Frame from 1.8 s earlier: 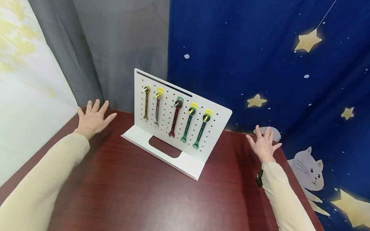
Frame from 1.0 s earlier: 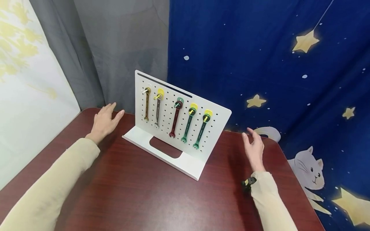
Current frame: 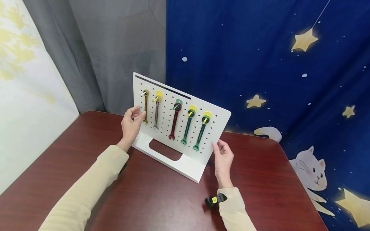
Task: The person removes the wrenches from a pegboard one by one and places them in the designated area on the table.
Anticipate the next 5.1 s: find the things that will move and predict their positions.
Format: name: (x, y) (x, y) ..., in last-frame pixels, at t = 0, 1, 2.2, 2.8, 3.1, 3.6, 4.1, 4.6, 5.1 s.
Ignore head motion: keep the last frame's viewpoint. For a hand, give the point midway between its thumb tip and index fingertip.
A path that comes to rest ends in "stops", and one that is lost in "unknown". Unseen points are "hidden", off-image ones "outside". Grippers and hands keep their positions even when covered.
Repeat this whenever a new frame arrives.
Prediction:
gold wrench: (146, 108) (146, 108) (146, 108) (145, 112) (144, 113) (140, 115) (137, 115) (135, 114) (125, 115)
left hand: (138, 110) (141, 110) (142, 112) (143, 113) (141, 115) (138, 117) (134, 117) (131, 114) (122, 115)

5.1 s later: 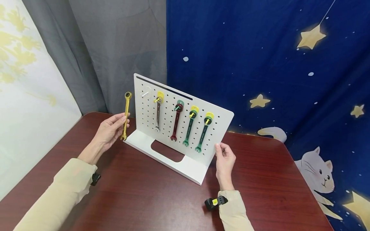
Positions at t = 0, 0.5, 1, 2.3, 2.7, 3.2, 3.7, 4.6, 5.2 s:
gold wrench: (126, 116) (118, 130) (111, 139) (105, 147) stops
left hand: (123, 117) (115, 129) (108, 139) (103, 147) (102, 148) (102, 147) (101, 148) (122, 131) (142, 126)

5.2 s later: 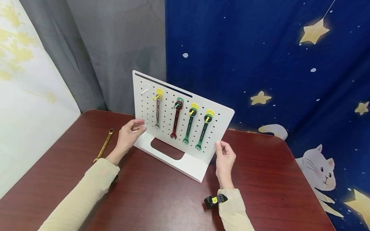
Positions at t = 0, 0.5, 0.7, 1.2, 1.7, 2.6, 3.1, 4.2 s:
silver wrench: (157, 112) (157, 112) (157, 112) (157, 112) (157, 112) (158, 114) (157, 117) (148, 124)
left hand: (141, 124) (149, 120) (150, 119) (153, 117) (154, 117) (155, 118) (154, 121) (144, 126)

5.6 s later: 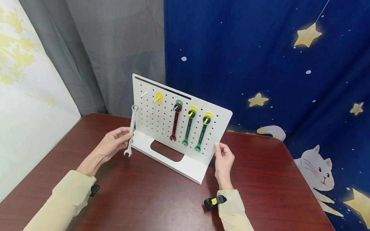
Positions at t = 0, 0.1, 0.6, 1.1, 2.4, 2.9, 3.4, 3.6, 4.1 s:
silver wrench: (132, 131) (129, 132) (107, 139) (97, 145) (95, 148) stops
left hand: (129, 133) (125, 135) (102, 140) (93, 144) (91, 150) (91, 150) (90, 148) (96, 141) (122, 133)

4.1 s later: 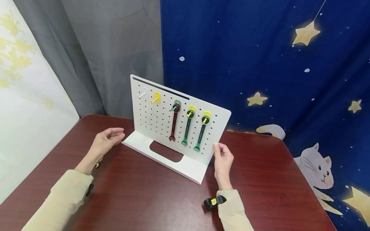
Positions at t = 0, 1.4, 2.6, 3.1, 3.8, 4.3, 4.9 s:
red wrench: (174, 123) (174, 123) (176, 123) (175, 124) (174, 126) (173, 128) (171, 130)
left hand: (121, 134) (166, 129) (172, 129) (172, 129) (171, 131) (169, 132) (167, 133)

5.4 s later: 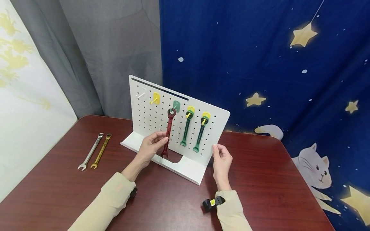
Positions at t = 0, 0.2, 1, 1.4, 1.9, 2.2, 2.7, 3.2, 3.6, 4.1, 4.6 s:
red wrench: (168, 133) (167, 134) (164, 137) (164, 137) (163, 136) (161, 136) (153, 141) (144, 143) (133, 145) (119, 146) (109, 146)
left hand: (164, 137) (163, 138) (159, 141) (159, 140) (159, 139) (157, 140) (149, 143) (140, 146) (129, 147) (115, 148) (103, 147)

